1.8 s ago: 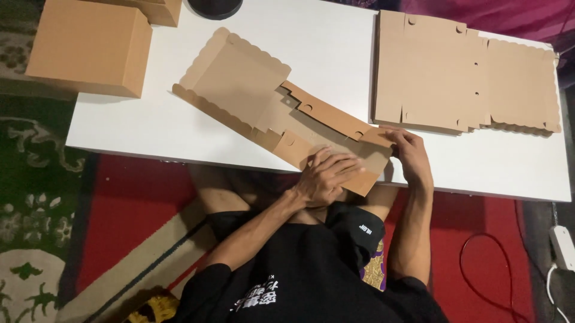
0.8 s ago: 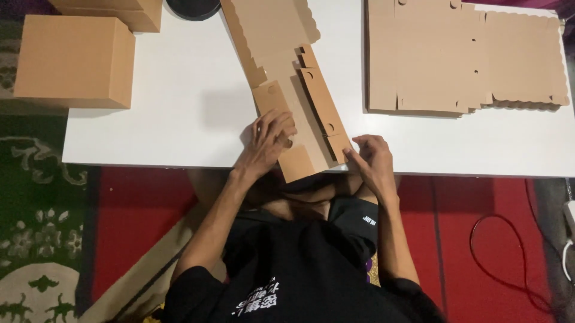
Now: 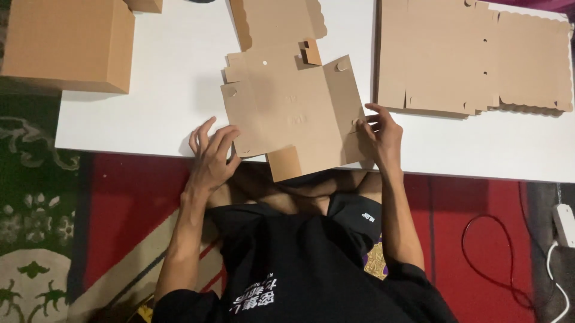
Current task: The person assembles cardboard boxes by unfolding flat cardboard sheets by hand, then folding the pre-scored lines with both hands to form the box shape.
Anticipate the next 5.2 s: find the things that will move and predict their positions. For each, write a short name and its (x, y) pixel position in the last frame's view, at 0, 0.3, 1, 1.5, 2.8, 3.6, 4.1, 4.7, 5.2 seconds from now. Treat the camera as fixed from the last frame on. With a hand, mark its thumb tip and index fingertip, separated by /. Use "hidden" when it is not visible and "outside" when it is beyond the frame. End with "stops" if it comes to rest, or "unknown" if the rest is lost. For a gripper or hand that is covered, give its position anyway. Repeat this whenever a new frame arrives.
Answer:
brown cardboard box blank: (287, 79) (287, 78) (283, 72) (277, 68) (284, 80) (285, 80) (284, 76) (282, 72) (279, 73)
left hand: (236, 152)/(239, 135) (264, 167)/(272, 138) (251, 155)/(246, 153) (240, 145)/(223, 126) (255, 156)/(257, 138) (258, 154)/(256, 136) (256, 151)/(256, 137) (255, 156)/(257, 140) (255, 158)/(255, 142)
right hand: (360, 124)/(365, 107) (348, 145)/(344, 136) (353, 143)/(355, 134) (329, 130)/(335, 115) (264, 155)/(278, 137) (327, 144)/(340, 131) (315, 143)/(322, 129) (260, 156)/(268, 147) (265, 157)/(277, 145)

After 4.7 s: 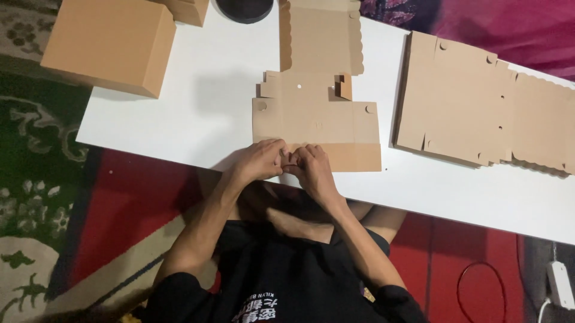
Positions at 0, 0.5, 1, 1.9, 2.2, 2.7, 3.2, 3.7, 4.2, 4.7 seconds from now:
right hand: (284, 172)/(293, 164) (288, 173)/(301, 164) (315, 172)/(328, 165) (358, 166)/(368, 162) (304, 170)/(310, 161) (288, 170)/(295, 161) (310, 171)/(321, 160) (343, 169)/(357, 162) (363, 169)/(365, 163) (290, 173)/(297, 164)

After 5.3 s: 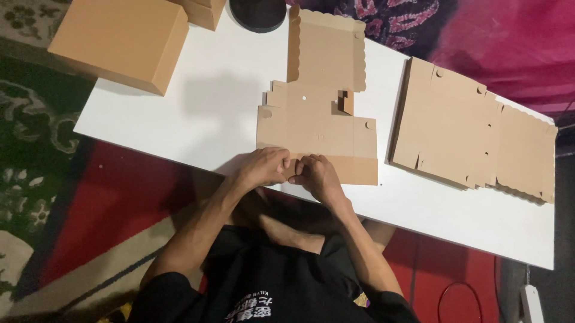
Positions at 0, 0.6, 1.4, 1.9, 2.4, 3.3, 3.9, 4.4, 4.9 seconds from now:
right hand: (292, 183)/(299, 174) (315, 185)/(327, 177) (356, 184)/(366, 177) (322, 181)/(332, 172) (290, 184)/(299, 170) (322, 183)/(335, 173) (351, 182)/(364, 176) (355, 181)/(359, 175) (292, 179)/(299, 171)

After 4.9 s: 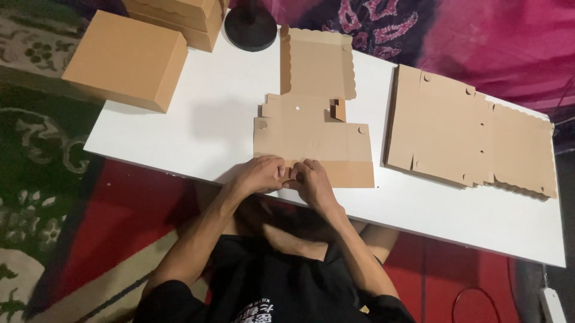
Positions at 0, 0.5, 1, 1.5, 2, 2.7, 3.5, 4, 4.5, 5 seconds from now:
right hand: (287, 188)/(294, 179) (294, 188)/(304, 180) (328, 188)/(340, 181) (351, 190)/(362, 186) (317, 188)/(325, 181) (288, 188)/(298, 181) (325, 188)/(336, 183) (348, 190)/(359, 186) (352, 191)/(360, 187) (303, 184)/(311, 181)

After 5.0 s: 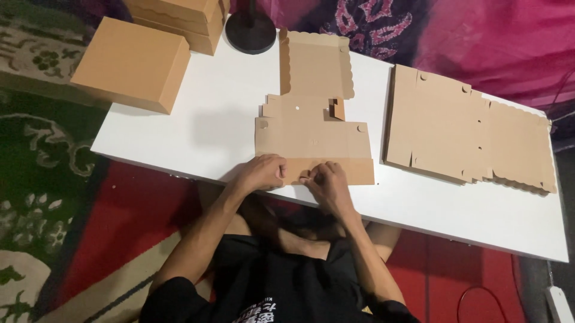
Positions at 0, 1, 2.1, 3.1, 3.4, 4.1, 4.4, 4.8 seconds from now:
right hand: (304, 183)/(312, 179) (290, 186)/(303, 178) (305, 185)/(314, 180) (350, 187)/(358, 181) (351, 187)/(357, 181) (287, 187)/(295, 180) (287, 186)/(296, 181) (292, 188)/(304, 181)

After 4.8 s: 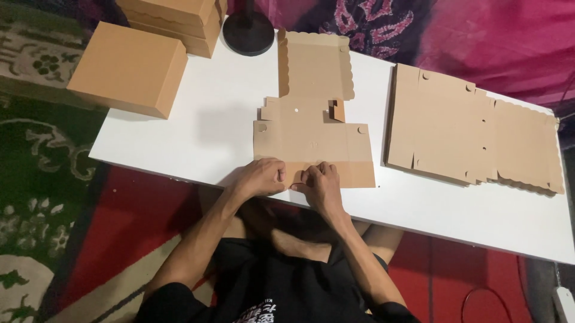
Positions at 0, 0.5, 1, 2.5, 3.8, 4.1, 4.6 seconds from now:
right hand: (293, 191)/(304, 184) (303, 189)/(313, 183) (333, 187)/(345, 181) (286, 190)/(297, 186) (315, 188)/(330, 179) (331, 187)/(344, 178) (350, 186)/(363, 178)

